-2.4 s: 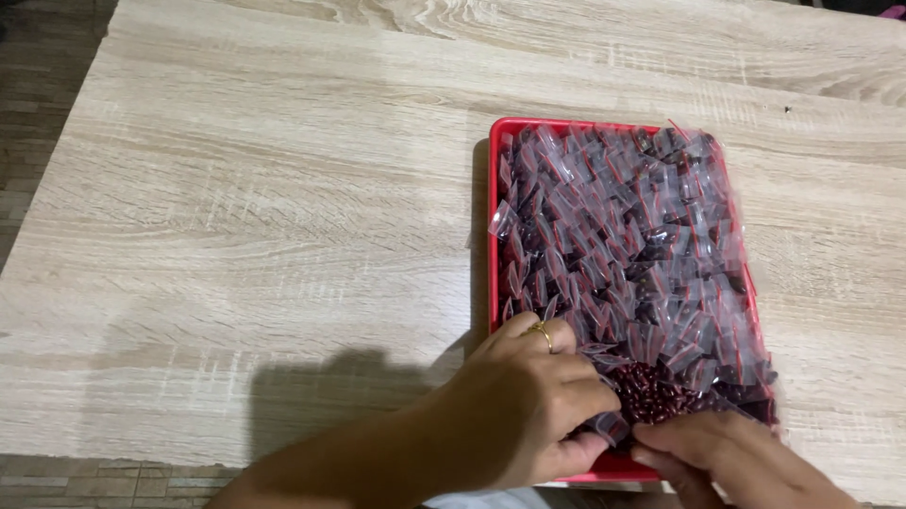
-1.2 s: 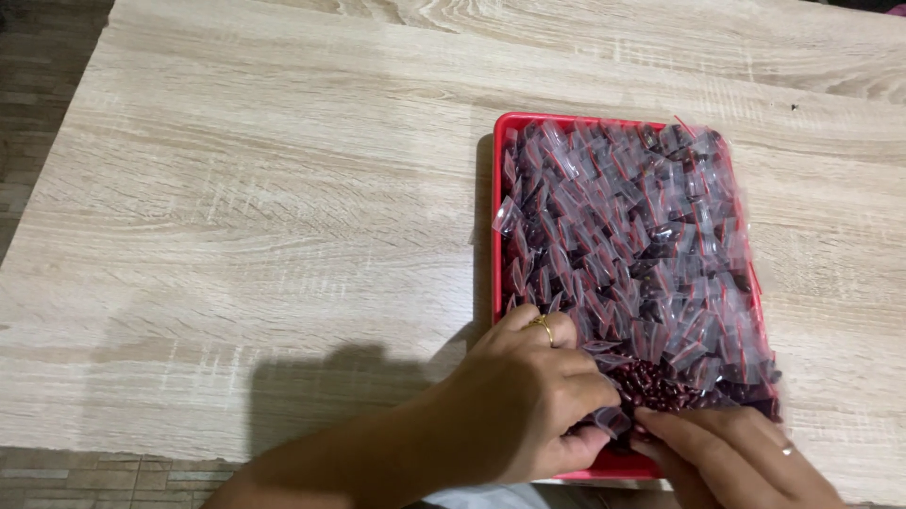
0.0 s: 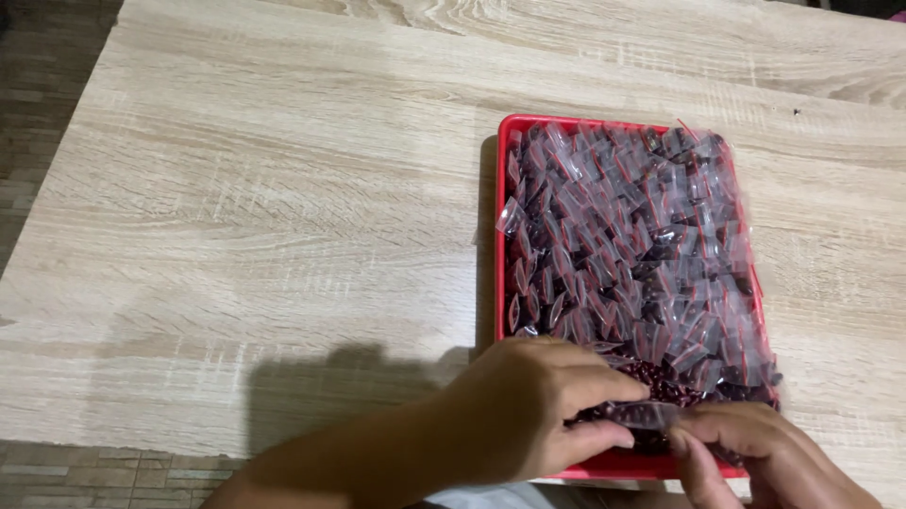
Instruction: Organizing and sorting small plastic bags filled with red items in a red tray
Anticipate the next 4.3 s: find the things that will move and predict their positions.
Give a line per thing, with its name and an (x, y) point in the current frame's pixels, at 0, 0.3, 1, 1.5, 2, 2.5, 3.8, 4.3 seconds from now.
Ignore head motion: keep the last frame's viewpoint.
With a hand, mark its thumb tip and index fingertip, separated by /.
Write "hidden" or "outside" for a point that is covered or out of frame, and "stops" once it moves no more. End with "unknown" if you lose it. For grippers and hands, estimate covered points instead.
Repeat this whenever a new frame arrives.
small zip bag of red beans: (640, 416) (636, 412) (615, 392) (567, 375) (601, 383) hidden hidden hidden
small zip bag of red beans: hidden hidden hidden (737, 426) (744, 431) (706, 417) (613, 434) (606, 416)
left hand: (626, 440)/(642, 390) (629, 431)/(642, 390) (554, 394)/(550, 372) (551, 378)/(540, 374) (562, 400)/(561, 374) (603, 412)/(615, 394) (612, 455)/(639, 421) (607, 441)/(625, 398)
right hand: (684, 437)/(684, 415) (667, 433)/(672, 407) (642, 401)/(646, 415) (580, 397)/(561, 377) (718, 434)/(764, 412) (724, 435)/(724, 381) (623, 464)/(620, 412) (657, 440)/(636, 414)

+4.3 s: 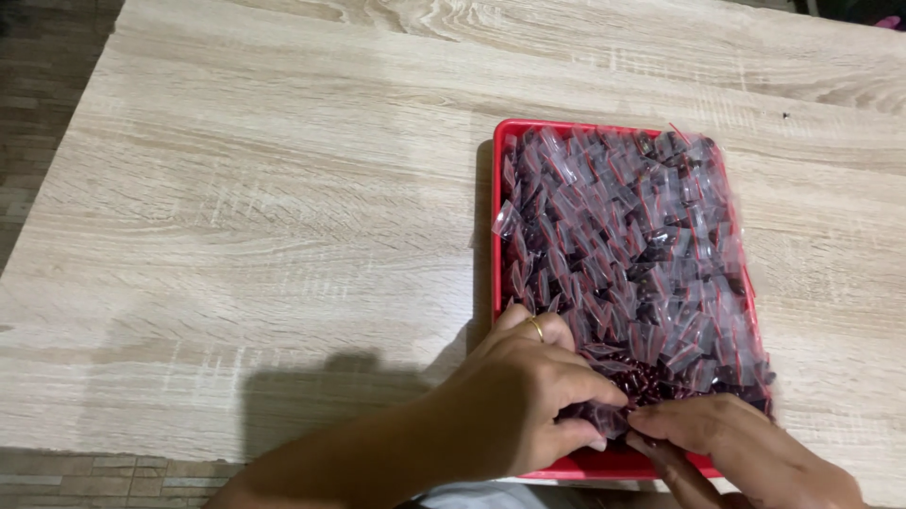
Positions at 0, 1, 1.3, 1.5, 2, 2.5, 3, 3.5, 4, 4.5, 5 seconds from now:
small zip bag of red beans: (603, 420) (602, 418) (613, 412) (624, 405) (639, 413) (700, 404) (615, 378) (631, 378) stops
small zip bag of red beans: hidden hidden hidden hidden hidden hidden hidden (734, 434) (723, 429) (627, 476) (620, 465)
left hand: (604, 445)/(621, 402) (602, 442)/(619, 400) (608, 430)/(628, 387) (623, 426)/(638, 383) (626, 427)/(643, 388) (623, 388)/(619, 347) (591, 357)/(569, 383) (582, 361)/(573, 380) (602, 390)/(591, 374) outside/(659, 447) outside/(652, 451)
right hand: (653, 443)/(632, 417) (651, 461)/(632, 410) (614, 424)/(624, 419) (638, 423)/(630, 414) (655, 430)/(673, 404) (743, 413)/(756, 418) (591, 450)/(626, 382) (741, 419)/(769, 403) (735, 442)/(738, 422) outside/(661, 499) (689, 471)/(675, 463)

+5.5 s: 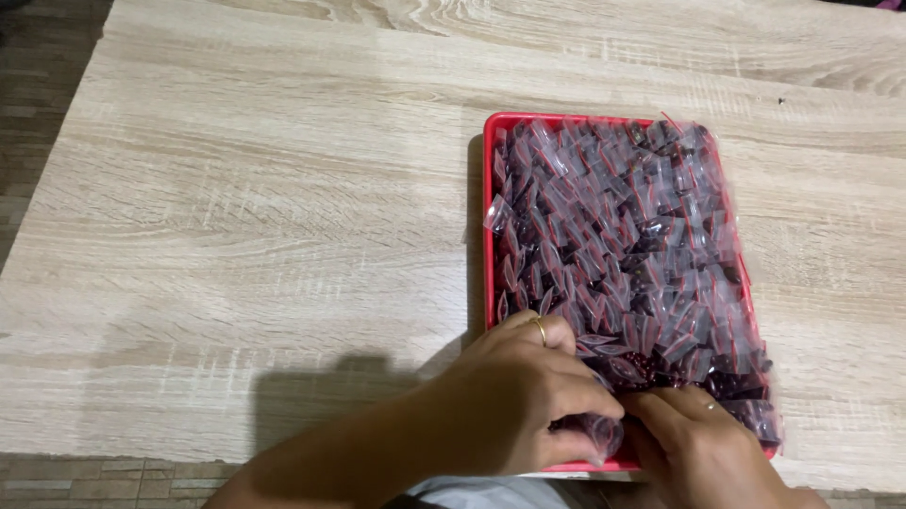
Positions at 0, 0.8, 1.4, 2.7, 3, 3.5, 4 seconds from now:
small zip bag of red beans: (600, 433) (596, 422) (598, 423) (669, 378) (620, 366) hidden hidden
left hand: (604, 456)/(619, 414) (594, 441)/(604, 409) (599, 439)/(610, 405) (604, 372)/(598, 369) (594, 365)/(582, 371) (613, 455)/(639, 403) (605, 449)/(632, 386)
right hand: (618, 477)/(621, 408) (627, 455)/(615, 431) (620, 455)/(615, 422) (707, 391)/(688, 378) (659, 379)/(626, 360) (772, 418)/(786, 410) (723, 430)/(748, 398)

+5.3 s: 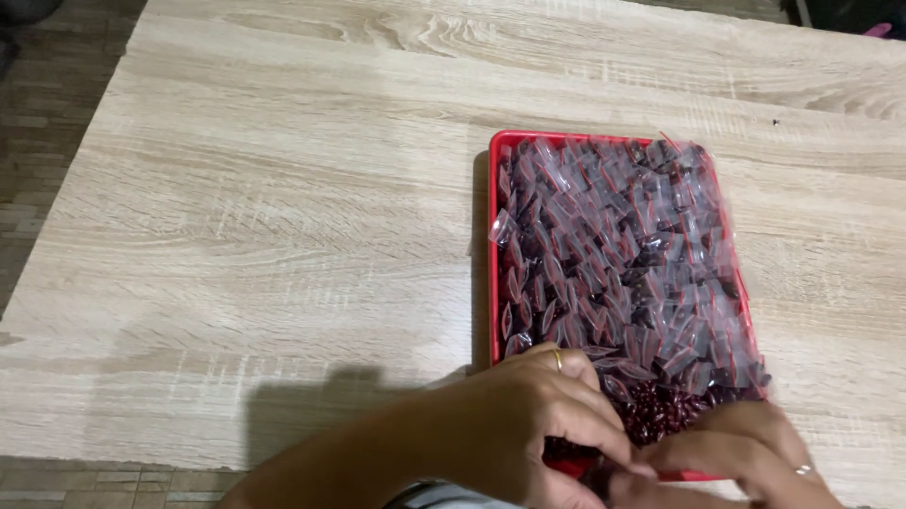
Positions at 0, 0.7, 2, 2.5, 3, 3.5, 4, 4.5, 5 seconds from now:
small zip bag of red beans: (617, 481) (604, 471) (593, 434) (610, 459) (695, 423) (628, 385) (639, 389) (639, 389) hidden
small zip bag of red beans: hidden hidden hidden hidden hidden hidden (753, 433) (755, 433) (730, 436)
left hand: outside/(634, 464) outside/(635, 463) (601, 467)/(618, 422) outside/(627, 459) (625, 410)/(625, 373) (611, 389)/(614, 380) (610, 387)/(610, 382) (602, 391)/(614, 384) (634, 438)/(645, 402)
right hand: outside/(646, 459) (650, 502)/(616, 476) (634, 473)/(626, 423) outside/(625, 459) (734, 452)/(731, 433) (647, 438)/(640, 388) unknown

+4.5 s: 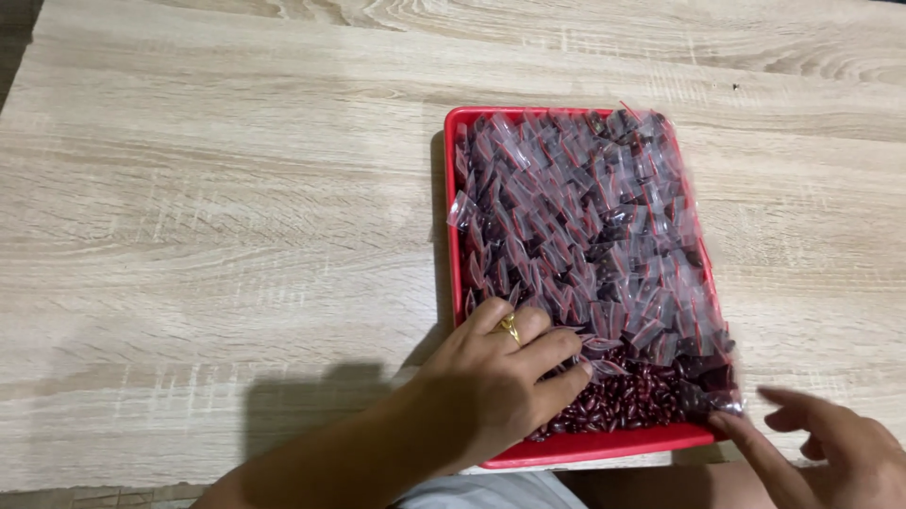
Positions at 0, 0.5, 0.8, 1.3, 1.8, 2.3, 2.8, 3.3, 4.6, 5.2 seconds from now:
small zip bag of red beans: (718, 403) (692, 410) (591, 408) (585, 417) (595, 424) (587, 433) (603, 463) (679, 399) (615, 377) hidden
left hand: (568, 372)/(581, 364) (601, 416)/(611, 380) (603, 429)/(611, 351) (610, 411)/(617, 363) (611, 435)/(618, 381) (616, 450)/(612, 408) (604, 498)/(631, 454) (596, 385)/(594, 365) (581, 384)/(593, 375) (614, 446)/(627, 391)
right hand: (718, 424)/(759, 390) (723, 421)/(721, 427) (622, 409)/(624, 412) (662, 431)/(656, 404) (633, 438)/(640, 420) (633, 456)/(615, 424) (649, 492)/(615, 448) (709, 400)/(702, 395) (739, 392)/(760, 381) (766, 433)/(761, 440)

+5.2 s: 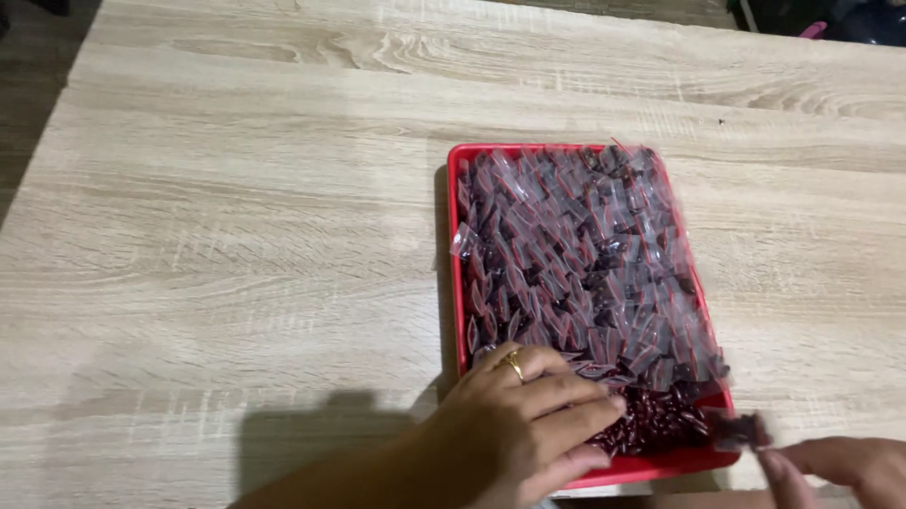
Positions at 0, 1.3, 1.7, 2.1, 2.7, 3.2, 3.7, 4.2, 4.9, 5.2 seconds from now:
small zip bag of red beans: (736, 430) (598, 426) (587, 424) (629, 397) (620, 395) (615, 394) (615, 394) (615, 394) hidden hidden
small zip bag of red beans: hidden hidden hidden hidden hidden hidden (695, 387) (699, 399) (660, 416) (600, 398)
left hand: (609, 461)/(619, 406) (585, 422)/(601, 388) (590, 407)/(595, 387) (614, 421)/(607, 371) (601, 401)/(601, 392) (594, 406)/(594, 400) (596, 414)/(603, 409) (608, 422)/(607, 419) (622, 453)/(626, 393) (598, 404)/(604, 357)
right hand: (764, 453)/(760, 460) (598, 432)/(632, 420) (593, 432)/(606, 413) (673, 419)/(663, 406) (656, 423)/(642, 394) (726, 400)/(745, 374) (722, 381)/(765, 352) (724, 418)/(726, 372) (692, 426)/(695, 416) (604, 412)/(616, 394)

